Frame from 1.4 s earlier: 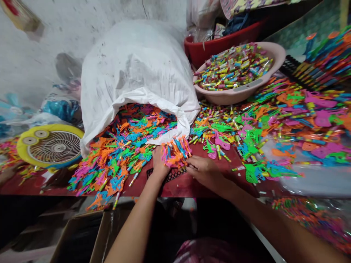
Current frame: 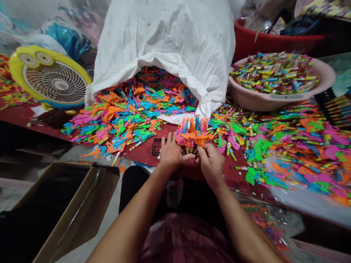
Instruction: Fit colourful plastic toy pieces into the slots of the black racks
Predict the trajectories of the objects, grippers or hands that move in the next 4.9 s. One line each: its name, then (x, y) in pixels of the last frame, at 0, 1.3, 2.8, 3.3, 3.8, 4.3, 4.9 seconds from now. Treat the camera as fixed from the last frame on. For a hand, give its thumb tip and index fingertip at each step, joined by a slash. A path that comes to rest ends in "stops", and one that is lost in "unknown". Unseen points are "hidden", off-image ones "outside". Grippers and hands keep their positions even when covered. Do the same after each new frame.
orange toy gun bunch: (197, 138) (251, 120) hidden hidden hidden hidden hidden
pink and orange toy gun bunch: hidden hidden hidden (203, 140) (281, 107) hidden hidden
right hand: (199, 148)/(198, 154) (233, 130)/(237, 133) (194, 152)/(196, 159) (197, 148)/(197, 153) (232, 135)/(225, 140) (201, 152)/(199, 150) (197, 146)/(194, 152)

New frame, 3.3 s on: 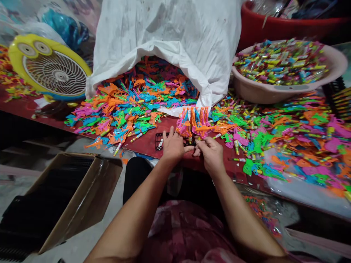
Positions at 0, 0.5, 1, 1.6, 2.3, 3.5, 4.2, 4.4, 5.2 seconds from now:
black plastic slotted rack: (178, 142) (180, 139) (179, 142) (180, 143) (182, 140) (172, 150) (175, 142) stops
pink and orange toy gun bunch: (202, 131) (283, 96) hidden hidden hidden hidden hidden hidden hidden
left hand: (194, 144)/(183, 133) (195, 143)/(183, 133) (191, 144)/(183, 135) (192, 145)/(184, 132) (195, 145)/(184, 132) (183, 163)/(182, 139) (181, 145)/(179, 141) (182, 144)/(182, 138) (191, 142)/(184, 133)
right hand: (196, 139)/(197, 144) (231, 126)/(224, 131) (200, 143)/(199, 141) (196, 137)/(194, 143) unknown

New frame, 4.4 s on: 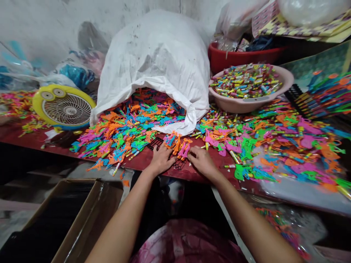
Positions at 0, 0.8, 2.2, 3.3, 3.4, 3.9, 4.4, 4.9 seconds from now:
black plastic slotted rack: (168, 153) (168, 155) (189, 150) (185, 154) stops
blue toy gun: hidden (171, 141) (164, 140) stops
left hand: (175, 157)/(175, 152) (183, 154)/(177, 147) (179, 147)/(180, 132) unknown
right hand: (189, 154)/(189, 158) (190, 151)/(189, 153) (196, 159)/(197, 154) (194, 155)/(192, 157) (193, 155)/(192, 157) (191, 153)/(190, 156) (200, 141)/(198, 147) (189, 157)/(188, 159)

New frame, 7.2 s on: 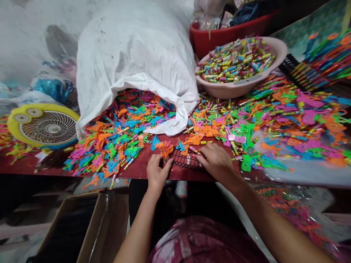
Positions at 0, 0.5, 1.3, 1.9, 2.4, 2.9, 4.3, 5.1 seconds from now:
black plastic slotted rack: (185, 160) (190, 157) (186, 160) (166, 173) (166, 167) stops
pink toy gun: (210, 160) (210, 160) (178, 187) (156, 206) (156, 199) (154, 198) (154, 198) (157, 196)
left hand: (171, 158)/(166, 162) (175, 161)/(175, 160) (169, 157)/(169, 157) (169, 152)/(169, 147) (166, 152)/(166, 150) (149, 147)/(148, 143) (150, 155)/(150, 152) (164, 162)/(163, 154)
right hand: (198, 153)/(202, 155) (176, 159)/(176, 161) (193, 149)/(196, 151) (199, 141)/(207, 146) (180, 147)/(186, 151) (183, 148)/(189, 149) (185, 147)/(194, 149) (181, 152)/(190, 157)

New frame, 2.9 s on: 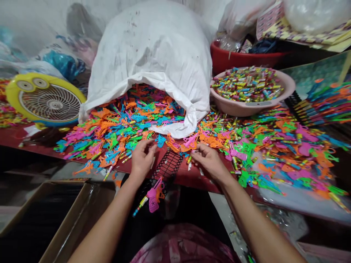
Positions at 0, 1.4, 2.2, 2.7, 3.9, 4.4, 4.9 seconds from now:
pink toy gun: (152, 199) (152, 199) (153, 197) (153, 197) (153, 197) (173, 187) (180, 179)
left hand: (155, 145)/(154, 141) (156, 154)/(155, 150) (165, 163)/(165, 155) (165, 163)/(165, 155) (165, 162)/(165, 156) (158, 156)/(150, 140) (152, 149)/(151, 151)
right hand: (191, 153)/(195, 155) (192, 153)/(199, 157) (185, 157)/(193, 164) (186, 158)/(187, 161) (179, 155)/(183, 159) (204, 157)/(201, 154) (210, 154)/(206, 151)

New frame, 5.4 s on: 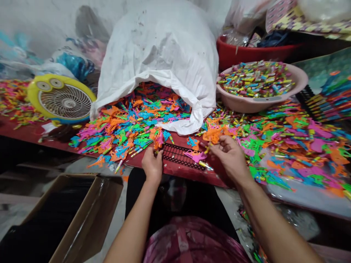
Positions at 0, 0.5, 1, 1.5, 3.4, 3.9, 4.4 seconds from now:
black plastic slotted rack: (180, 156) (197, 157) (199, 159) (199, 158) (201, 155) stops
pink toy gun: (196, 156) (209, 148) (210, 149) (209, 149) (211, 148) stops
orange toy gun: (214, 135) (188, 149) (194, 154) (189, 156) (181, 154) stops
left hand: (161, 151)/(157, 155) (179, 169)/(180, 164) stops
right hand: (210, 145)/(213, 143) (184, 160)/(187, 162) (189, 161)/(192, 168) (186, 163)/(189, 171) (184, 165)/(183, 166) (183, 167)/(179, 165) (193, 168)/(189, 165)

